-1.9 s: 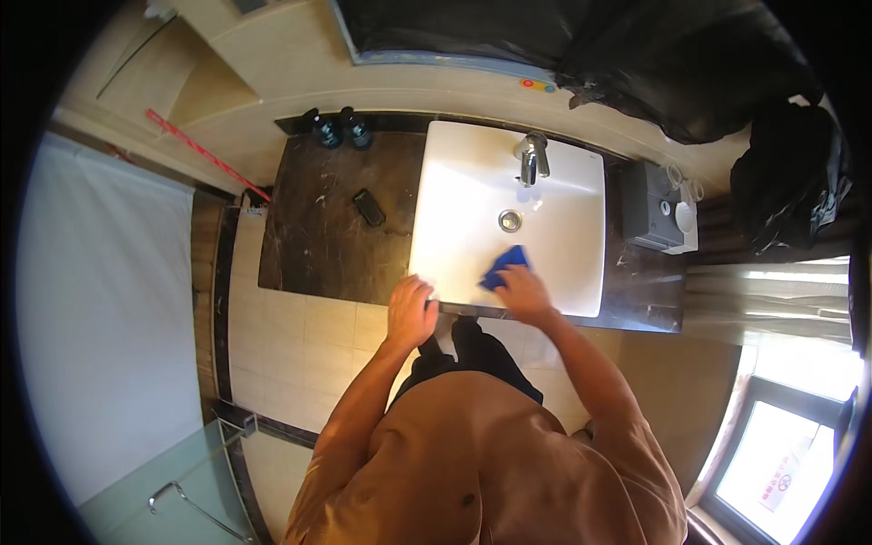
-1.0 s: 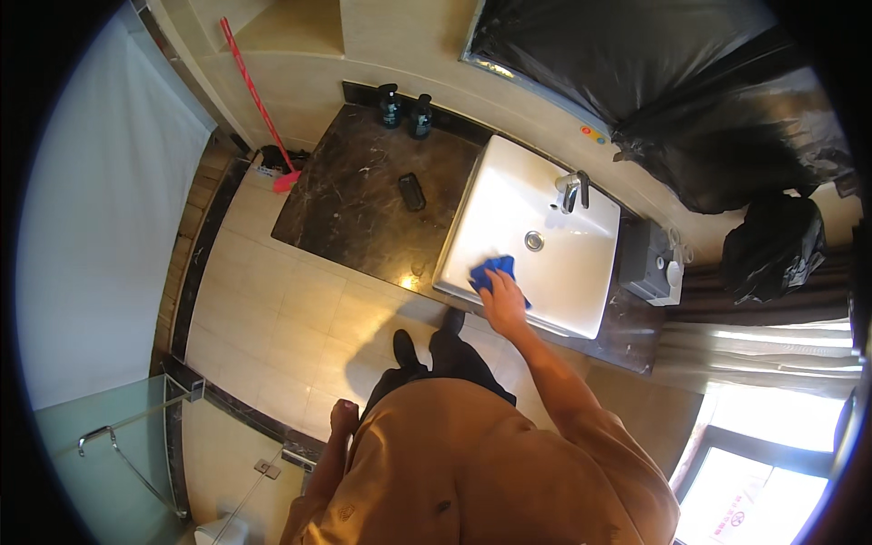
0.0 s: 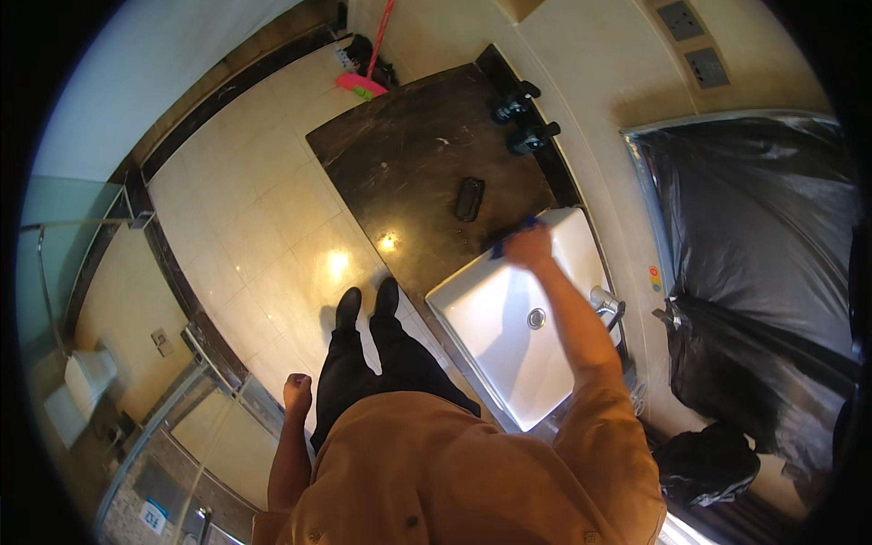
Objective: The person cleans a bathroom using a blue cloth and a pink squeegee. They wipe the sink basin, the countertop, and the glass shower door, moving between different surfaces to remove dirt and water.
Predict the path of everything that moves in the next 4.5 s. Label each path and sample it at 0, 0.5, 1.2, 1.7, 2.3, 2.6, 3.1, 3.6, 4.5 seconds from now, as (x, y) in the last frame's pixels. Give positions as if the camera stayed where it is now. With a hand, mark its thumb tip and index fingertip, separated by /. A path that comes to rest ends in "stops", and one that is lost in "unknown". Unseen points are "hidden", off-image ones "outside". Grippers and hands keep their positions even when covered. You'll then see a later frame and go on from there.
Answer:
blue cloth: (515, 238) (478, 262) (493, 369) (469, 378) (472, 400) (519, 406) (605, 341) (553, 368) (565, 377)
left hand: (306, 378)/(305, 378) (307, 375)/(306, 375) (303, 331)/(300, 329) (407, 318)/(410, 311) (467, 345)/(475, 339) (491, 361)/(501, 350) (488, 365)/(500, 355) stops
right hand: (511, 245)/(518, 246) (467, 283)/(468, 278) (478, 386)/(477, 374) (458, 387)/(465, 381) (482, 403)/(484, 397) (514, 414)/(515, 406) (606, 350)/(596, 335) (558, 379)/(545, 362) (537, 381)/(559, 373)

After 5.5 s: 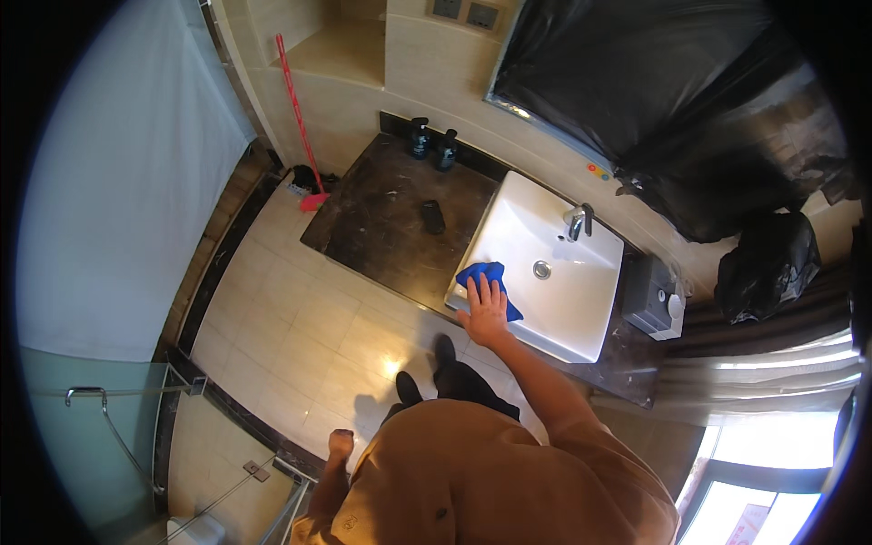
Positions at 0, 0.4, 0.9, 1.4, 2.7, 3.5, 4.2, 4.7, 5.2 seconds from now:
blue cloth: (486, 286) (477, 250) (398, 251) (388, 196) (422, 252) (360, 243) stops
black soap dish: (432, 217) (432, 217) (432, 217) (432, 217) (432, 217) (434, 220) (499, 192) (528, 208) (527, 192)
left hand: (349, 434)/(349, 437) (352, 421)/(354, 429) (326, 387)/(325, 390) (307, 393)/(306, 401) (314, 273)/(315, 261) (312, 281)/(307, 273) (315, 285)/(307, 274) stops
right hand: (458, 312)/(469, 279) (455, 276)/(457, 269) (402, 244)/(396, 241) (368, 228)/(375, 209) (393, 271)/(416, 258) (431, 231)/(445, 224) (497, 198)/(507, 198) (530, 209)/(541, 211) (406, 225)/(412, 219)

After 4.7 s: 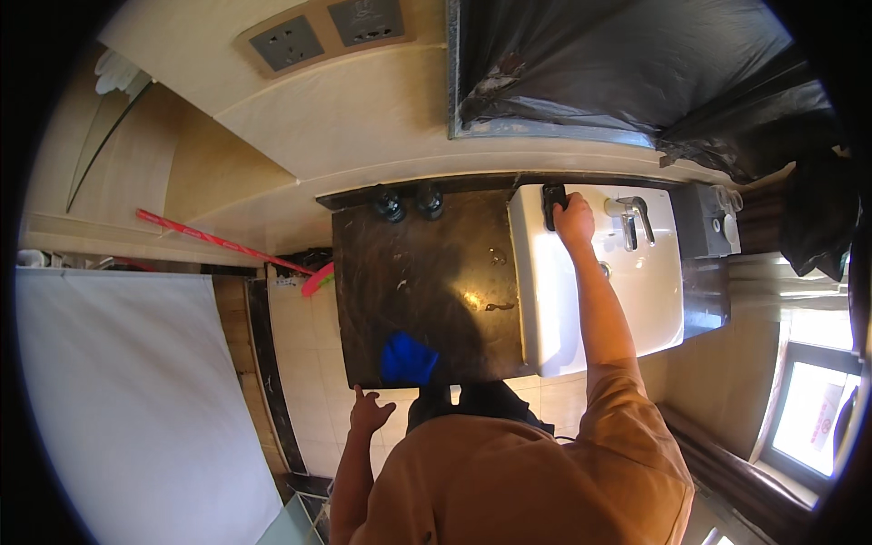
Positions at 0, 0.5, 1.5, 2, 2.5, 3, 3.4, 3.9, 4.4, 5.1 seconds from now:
blue cloth: (407, 358) (407, 358) (483, 318) (472, 228) (488, 308) (449, 233) (368, 258) (366, 317) (461, 276) (487, 321)
left hand: (394, 406)/(376, 394) (399, 406)/(380, 394) (405, 407)/(383, 391) (402, 408)/(383, 393) (405, 407)/(385, 391) (399, 410)/(383, 394) (399, 416)/(387, 403) (389, 415)/(380, 405) (384, 415)/(377, 405) (389, 475)/(389, 476)
right hand: (557, 204)/(569, 200) (444, 320)/(444, 306) (467, 340)/(493, 307) (457, 243)/(474, 210) (467, 328)/(489, 299) (435, 252)/(457, 224) (365, 282)/(365, 246) (373, 345)/(363, 315) (432, 295)/(460, 271) (468, 343)/(486, 315)

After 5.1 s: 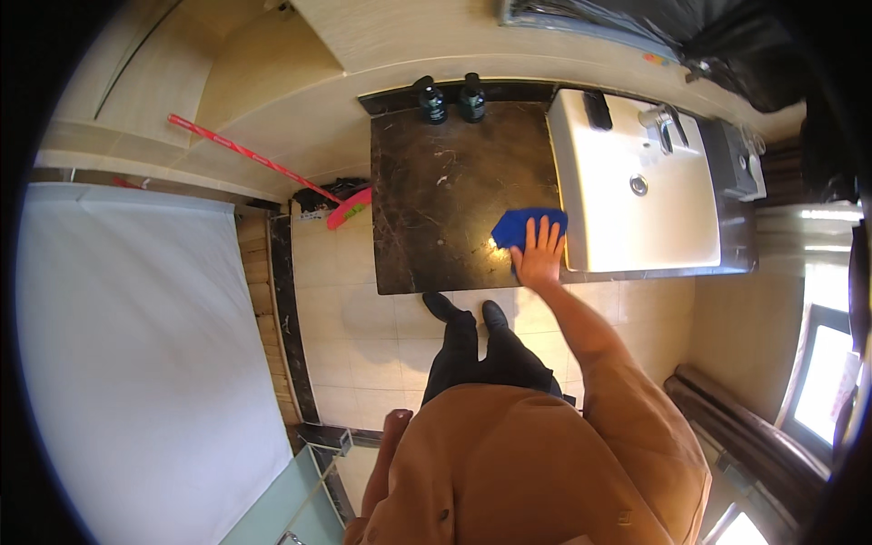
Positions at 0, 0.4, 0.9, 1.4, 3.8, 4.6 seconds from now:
blue cloth: (527, 229) (468, 262) (615, 276) (534, 272) (698, 250) (689, 207)
left hand: (412, 410)/(412, 412) (406, 386)/(402, 385) (414, 384)/(412, 381) (409, 374)/(406, 374) (701, 239)/(707, 221) (699, 248)/(706, 229)
right hand: (508, 251)/(527, 222) (477, 289)/(463, 266) (614, 290)/(614, 274) (532, 289)/(533, 265) (694, 257)/(693, 251) (683, 225)/(683, 212)

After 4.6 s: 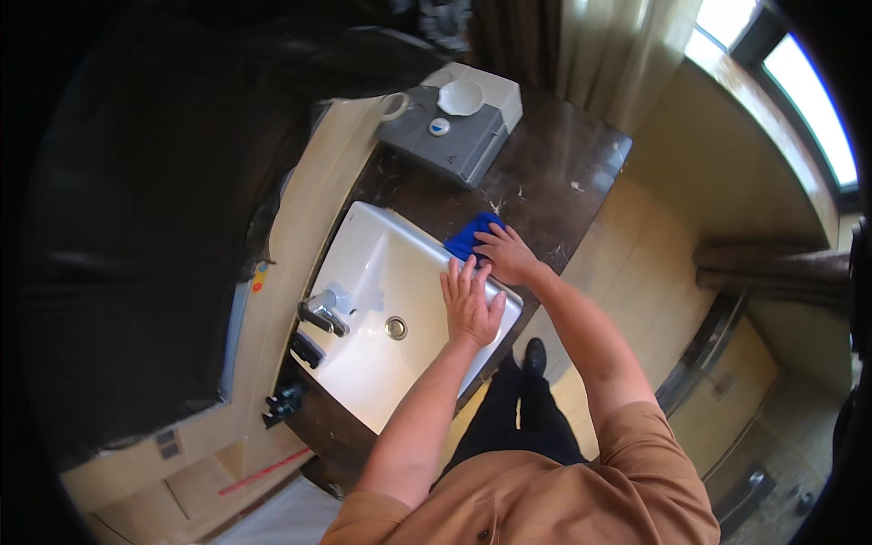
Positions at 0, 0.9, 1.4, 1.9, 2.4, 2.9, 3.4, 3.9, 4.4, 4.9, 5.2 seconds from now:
blue cloth: (474, 237) (432, 202) (413, 200) (550, 174) (491, 219) (599, 142) (530, 103) (509, 91) (564, 233) (543, 272) (604, 284)
left hand: (501, 296)/(487, 267) (510, 302)/(496, 278) (515, 299)/(497, 273) (509, 303)/(493, 278) (500, 308)/(486, 282) (500, 310)/(484, 285) (503, 316)/(487, 292) (504, 318)/(488, 293) (503, 304)/(486, 281) (519, 382)/(496, 367) (567, 468)/(567, 470)
right hand: (485, 265)/(476, 249) (436, 231)/(430, 203) (424, 229)/(409, 206) (556, 211)/(548, 178) (507, 259)/(493, 228) (596, 175)/(596, 145) (539, 124)/(531, 107) (523, 111)/(511, 97) (574, 263)/(564, 244) (559, 282)/(550, 280) (604, 277)/(600, 273)

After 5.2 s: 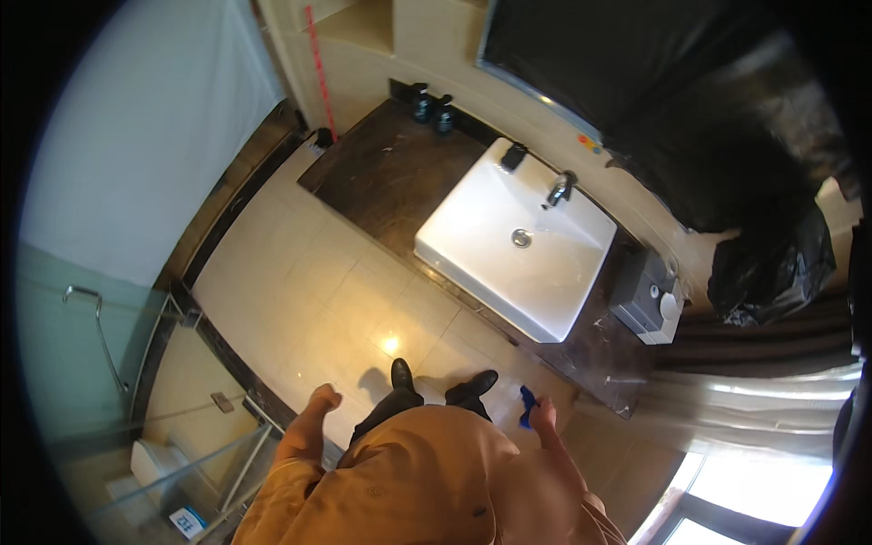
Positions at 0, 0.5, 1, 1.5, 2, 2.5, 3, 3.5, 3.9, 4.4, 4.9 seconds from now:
blue cloth: (527, 406) (474, 358) (410, 297) (367, 212) (375, 206) (372, 208) (356, 166) (376, 145) (372, 144) (373, 150) (371, 186)
left hand: (339, 395)/(331, 394) (346, 414)/(346, 416) (322, 361)/(324, 360) (287, 370)/(292, 373) (263, 343)/(264, 349) (228, 291)/(231, 295) (228, 299)/(226, 304) (213, 206)/(216, 213) (210, 225)/(209, 228) (253, 133)/(251, 130) (323, 44)/(321, 39)
right hand: (534, 405)/(536, 402) (501, 416)/(504, 415) (417, 292)/(417, 290) (382, 207)/(389, 196) (364, 234)/(377, 208) (352, 228)/(375, 210) (339, 186)/(357, 168) (357, 164)/(373, 147) (354, 162)/(371, 146) (354, 166)/(371, 152) (352, 191)/(373, 187)

